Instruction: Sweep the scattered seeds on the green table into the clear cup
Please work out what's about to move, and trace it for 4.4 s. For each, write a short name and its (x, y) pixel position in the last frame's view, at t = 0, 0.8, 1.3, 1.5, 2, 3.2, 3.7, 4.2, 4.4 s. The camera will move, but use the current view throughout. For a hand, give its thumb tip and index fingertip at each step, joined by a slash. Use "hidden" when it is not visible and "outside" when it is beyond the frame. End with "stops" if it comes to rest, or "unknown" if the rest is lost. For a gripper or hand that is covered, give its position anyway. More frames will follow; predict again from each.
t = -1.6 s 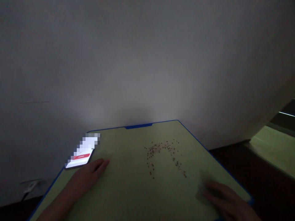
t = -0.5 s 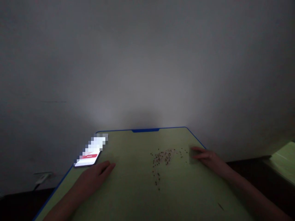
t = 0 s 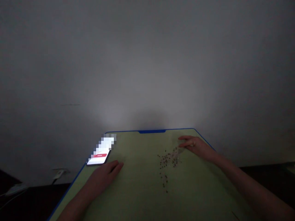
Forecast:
clear plastic protractor: (179, 148) (163, 159) (167, 164) (160, 188) (176, 173) (184, 167) (181, 165) (197, 144) (185, 149)
scattered small seeds: (169, 161) (166, 175) (172, 167) (175, 160) (176, 161) (178, 172) (178, 170) (180, 165) (179, 165)
right hand: (182, 146)/(175, 148) (170, 161)/(161, 165) (176, 167)/(166, 173) (173, 186)/(160, 196) (183, 172)/(174, 179) (188, 166)/(182, 167) (182, 162)/(178, 162) (198, 143)/(196, 142) (189, 150)/(188, 150)

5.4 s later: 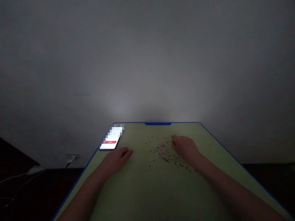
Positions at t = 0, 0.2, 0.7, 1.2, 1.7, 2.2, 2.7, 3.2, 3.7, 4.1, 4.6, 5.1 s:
clear plastic protractor: (174, 138) (168, 134) (156, 128) (141, 155) (151, 150) (151, 160) (151, 165) (147, 189) outside (139, 215) (125, 215) outside
scattered small seeds: (169, 157) (185, 156) (170, 160) (170, 160) (169, 161) (180, 158) (180, 158) (178, 162) stops
right hand: (175, 142)/(174, 143) (163, 150)/(161, 150) (158, 132)/(159, 128) (148, 157)/(143, 157) (154, 150)/(152, 150) (153, 158)/(150, 159) (153, 161)/(151, 161) (150, 182)/(148, 185) (143, 212)/(140, 219) (141, 212)/(137, 218) (126, 205)/(125, 209) outside

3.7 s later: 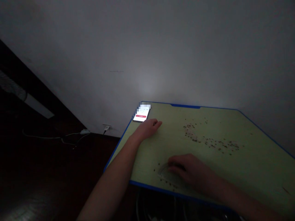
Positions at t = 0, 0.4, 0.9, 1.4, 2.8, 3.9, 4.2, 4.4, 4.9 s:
clear plastic protractor: (169, 174) (169, 168) (157, 165) (161, 179) (248, 128) (206, 143) (210, 143) (201, 144) (215, 144)
scattered small seeds: (207, 140) (207, 140) (207, 140) (207, 140) (207, 140) (196, 138) (188, 142) (190, 143) (192, 142)
right hand: (171, 167)/(169, 171) (171, 166)/(167, 169) (158, 159)/(157, 162) (160, 176)/(159, 178) (249, 125)/(247, 129) (207, 137)/(208, 142) (209, 137)/(212, 143) (202, 136)/(205, 143) (214, 136)/(219, 144)

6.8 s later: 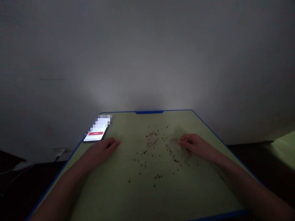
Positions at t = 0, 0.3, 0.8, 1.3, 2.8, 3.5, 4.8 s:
clear plastic protractor: (181, 149) (183, 148) (157, 150) (184, 167) (202, 165) (194, 165) (180, 134)
right hand: (179, 142)/(183, 149) (181, 140)/(185, 146) (165, 151)/(159, 153) (197, 168)/(185, 168) (205, 169)/(200, 162) (194, 163)/(188, 158) (180, 129)/(175, 129)

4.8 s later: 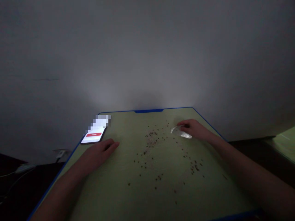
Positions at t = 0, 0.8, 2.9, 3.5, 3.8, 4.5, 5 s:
clear plastic protractor: (181, 132) (196, 171) (208, 172) (201, 166) (197, 165) (199, 168) (189, 172)
scattered small seeds: (161, 153) (161, 155) (160, 156) (159, 154) (159, 154) (157, 153) (155, 153)
right hand: (180, 127)/(175, 127) (196, 164)/(189, 166) (217, 175)/(207, 169) (205, 163)/(196, 160) (199, 159)/(193, 159) (203, 166)/(197, 165) (191, 165)/(187, 167)

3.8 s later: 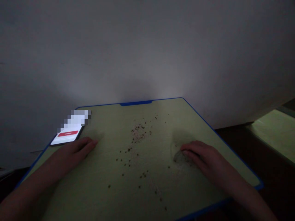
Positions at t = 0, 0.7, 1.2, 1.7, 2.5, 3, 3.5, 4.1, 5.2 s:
clear plastic protractor: (184, 158) (186, 161) (176, 167) (175, 172) (182, 194) (182, 198) (182, 200) (182, 198) (217, 150)
right hand: (187, 153)/(180, 152) (190, 159)/(184, 159) (178, 160)/(174, 161) (175, 167)/(172, 169) (177, 183)/(175, 186) (177, 186)/(177, 193) (175, 189)/(178, 200) (184, 194)/(180, 198) (220, 146)/(219, 146)

